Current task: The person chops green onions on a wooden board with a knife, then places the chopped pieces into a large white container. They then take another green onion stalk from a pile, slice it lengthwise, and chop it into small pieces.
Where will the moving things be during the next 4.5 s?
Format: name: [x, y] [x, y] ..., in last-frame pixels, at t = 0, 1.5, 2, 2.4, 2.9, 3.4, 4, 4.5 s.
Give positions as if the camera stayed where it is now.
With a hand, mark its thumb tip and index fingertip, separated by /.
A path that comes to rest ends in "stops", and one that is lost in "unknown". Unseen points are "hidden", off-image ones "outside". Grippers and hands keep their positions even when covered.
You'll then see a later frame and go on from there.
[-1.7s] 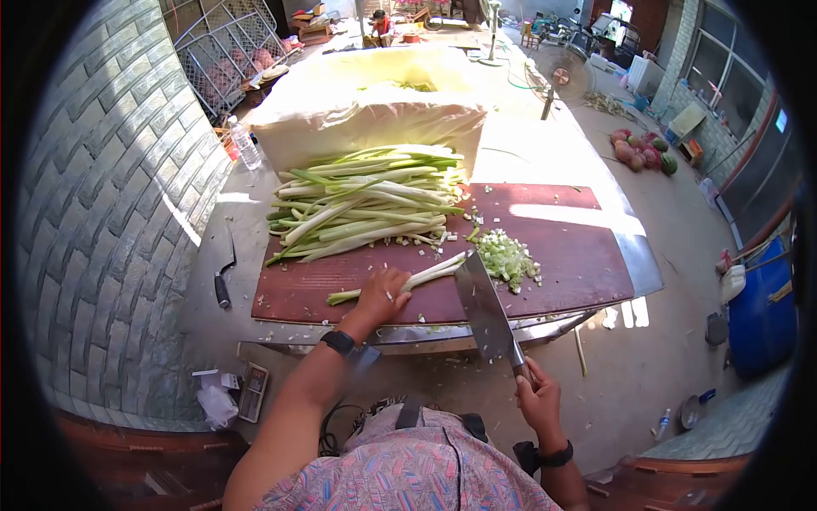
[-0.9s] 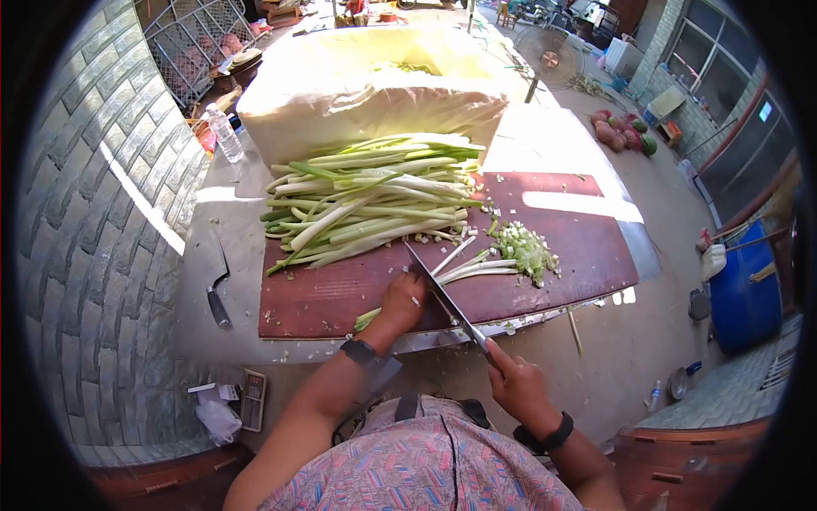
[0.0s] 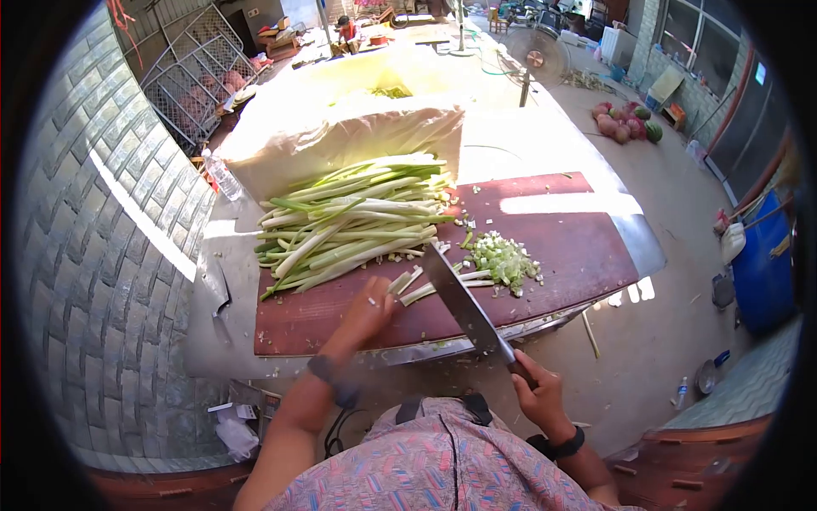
steel cleaver with dark handle: [465, 308] [520, 315] [515, 310] [481, 299] [479, 293] [480, 286] [480, 304] [464, 284]
small bunch of green onion stalks: [406, 287] [458, 281] [442, 284] [420, 295] [418, 295] [416, 301] [420, 304] [419, 307]
left hand: [390, 297]/[386, 290] [449, 295]/[453, 274] [434, 298]/[436, 277] [432, 306]/[429, 278] [438, 304]/[441, 286] [437, 301]/[438, 295] stops
right hand: [513, 377]/[516, 351] [549, 375]/[557, 352] [547, 376]/[554, 352] [520, 364]/[524, 339] [516, 361]/[522, 329] [523, 347]/[521, 318] [527, 373]/[526, 345] [509, 348]/[505, 320]

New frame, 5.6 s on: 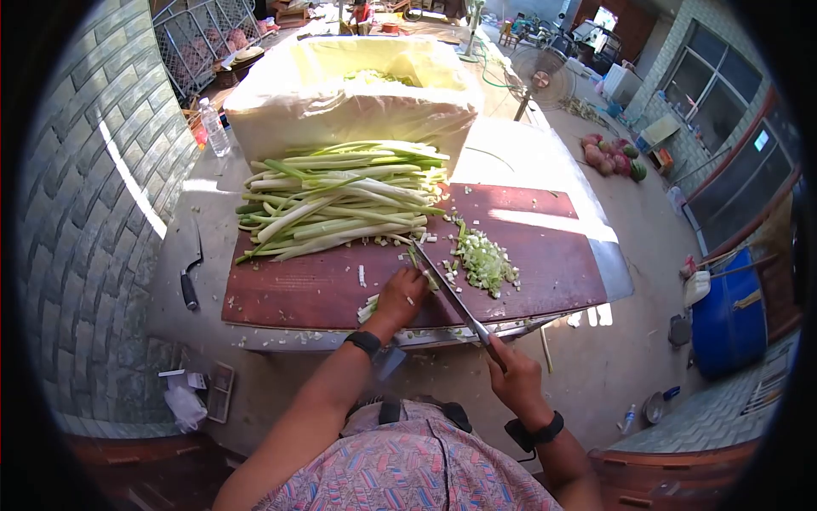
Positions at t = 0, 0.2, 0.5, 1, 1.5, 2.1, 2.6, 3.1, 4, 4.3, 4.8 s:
steel cleaver with dark handle: [451, 293] [441, 285] [447, 273] [440, 292] [459, 283] [426, 278] [449, 298] [430, 270] [432, 268] [452, 286] [448, 299]
right hand: [490, 362]/[492, 334] [480, 352]/[480, 324] [475, 336]/[483, 307] [478, 359]/[477, 331] [489, 355]/[495, 327] [459, 340]/[460, 312] [484, 368]/[486, 340] [460, 332]/[464, 304] [461, 331]/[464, 304] [483, 356]/[488, 331] [488, 374]/[490, 346]

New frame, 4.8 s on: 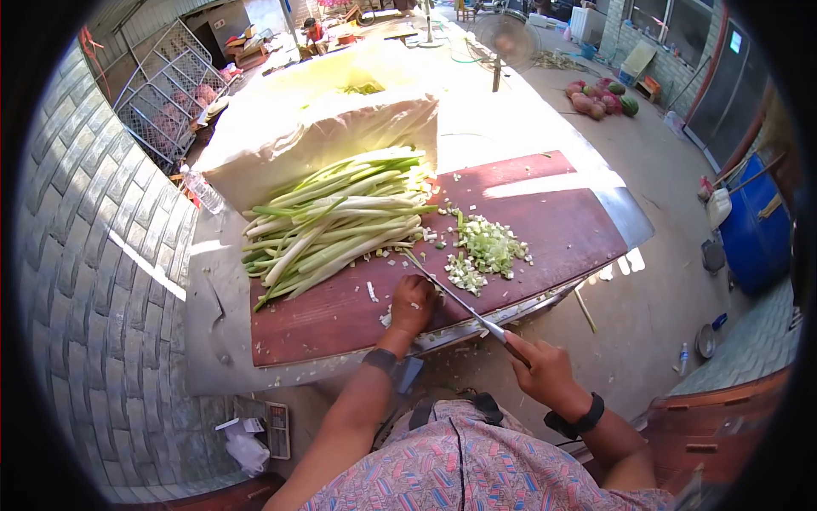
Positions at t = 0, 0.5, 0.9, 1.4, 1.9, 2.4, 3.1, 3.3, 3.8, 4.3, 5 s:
steel cleaver with dark handle: [453, 296] [435, 277] [454, 298] [453, 292] [454, 294] [429, 276] [431, 293] [427, 273] [438, 302] [435, 280] [411, 284]
left hand: [432, 292]/[430, 291] [430, 296]/[430, 292] [428, 295]/[427, 288] [428, 297]/[428, 285] [429, 295]/[426, 291] [426, 297]/[428, 293] [425, 298]/[424, 294] [424, 301]/[424, 298] [423, 301]/[422, 298] [421, 304]/[420, 300] [417, 306]/[416, 300]
right hand: [512, 362]/[506, 333] [485, 332]/[482, 305] [509, 362]/[503, 334] [505, 352]/[500, 324] [513, 361]/[506, 334] [479, 331]/[473, 304] [485, 351]/[475, 323] [480, 330]/[474, 304] [497, 362]/[487, 335] [485, 338]/[482, 310] [463, 335]/[454, 308]

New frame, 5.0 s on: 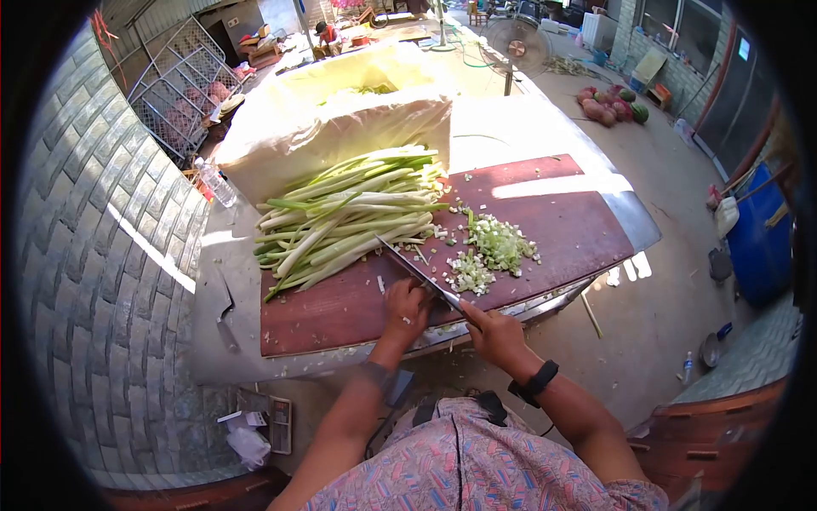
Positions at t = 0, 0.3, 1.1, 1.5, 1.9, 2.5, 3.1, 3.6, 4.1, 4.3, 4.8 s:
steel cleaver with dark handle: [421, 277] [443, 272] [430, 268] [451, 289] [432, 273] [445, 288] [443, 283] [420, 278] [440, 296] [428, 286] [439, 285]
small bunch of green onion stalks: [414, 298] [423, 292] [426, 287] [429, 286] [425, 287] [426, 288] [427, 286] [418, 289] stops
right hand: [470, 329]/[462, 302] [493, 330]/[486, 303] [479, 320]/[475, 294] [503, 351]/[499, 324] [480, 329]/[475, 301] [499, 351]/[493, 321] [495, 344]/[492, 315] [468, 326]/[458, 302] [500, 358]/[492, 330] [482, 345]/[475, 317] [496, 344]/[491, 317]

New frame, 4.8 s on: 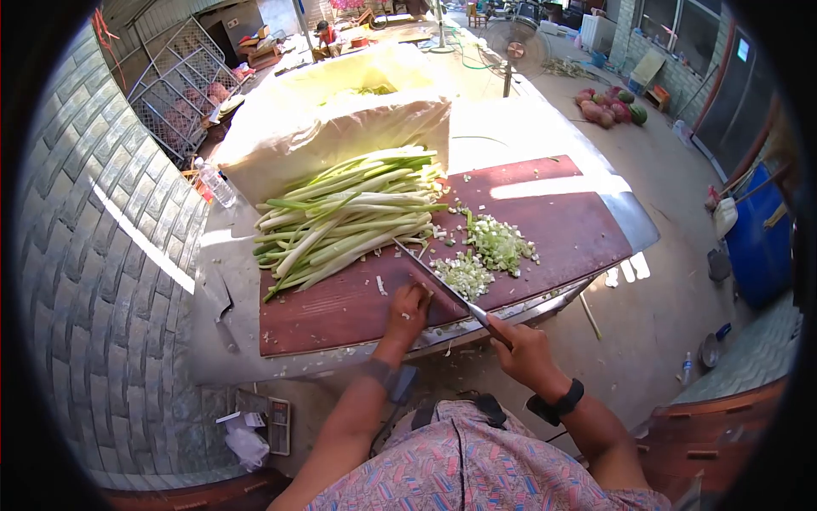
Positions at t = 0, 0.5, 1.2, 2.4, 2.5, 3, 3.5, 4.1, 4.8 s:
steel cleaver with dark handle: [438, 285] [421, 275] [430, 292] [416, 275] [432, 272] [428, 290] [433, 281] [407, 276] [422, 294]
right hand: [495, 344]/[490, 316] [471, 331]/[463, 305] [487, 352]/[479, 323] [469, 327]/[464, 302] [479, 327]/[475, 300] [487, 348]/[478, 318] [484, 338]/[482, 309] [459, 329]/[452, 302] [478, 346]/[470, 318]

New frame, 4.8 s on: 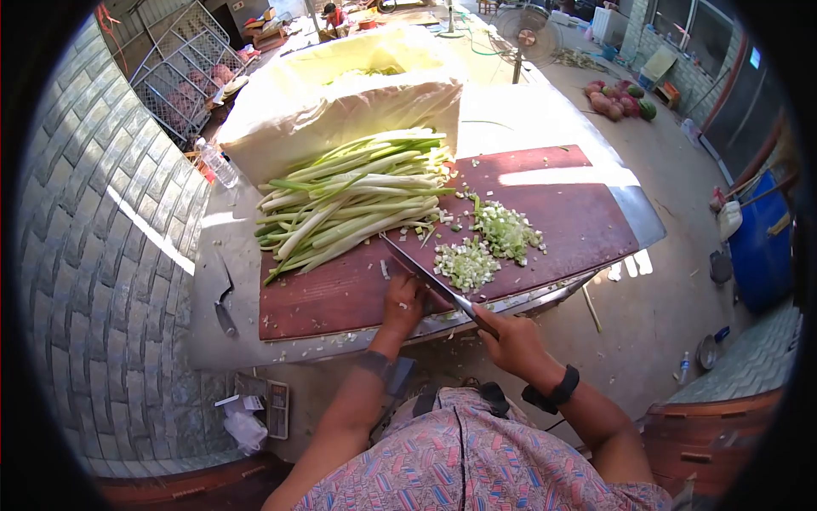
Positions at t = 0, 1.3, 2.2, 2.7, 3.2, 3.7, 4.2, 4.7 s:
steel cleaver with dark handle: [428, 280] [427, 257] [564, 255] [502, 262] [483, 171] [394, 83] [380, 82] [373, 82]
heap of chopped green onion: [489, 245] [489, 245] [489, 245] [470, 232] [448, 146] [384, 73] [382, 86] [354, 79]
left hand: [422, 289]/[420, 286] [425, 297]/[418, 279] [496, 274]/[462, 234] [496, 256]/[479, 229] [472, 158]/[453, 129] [396, 76]/[381, 63] [385, 85]/[386, 73] [337, 79]/[333, 71]
right hand: [483, 336]/[475, 306] [475, 310]/[472, 284] [580, 313]/[586, 298] [523, 318]/[522, 299] [521, 218]/[516, 200] [426, 94]/[422, 96] [412, 88]/[405, 91] [428, 89]/[420, 93]

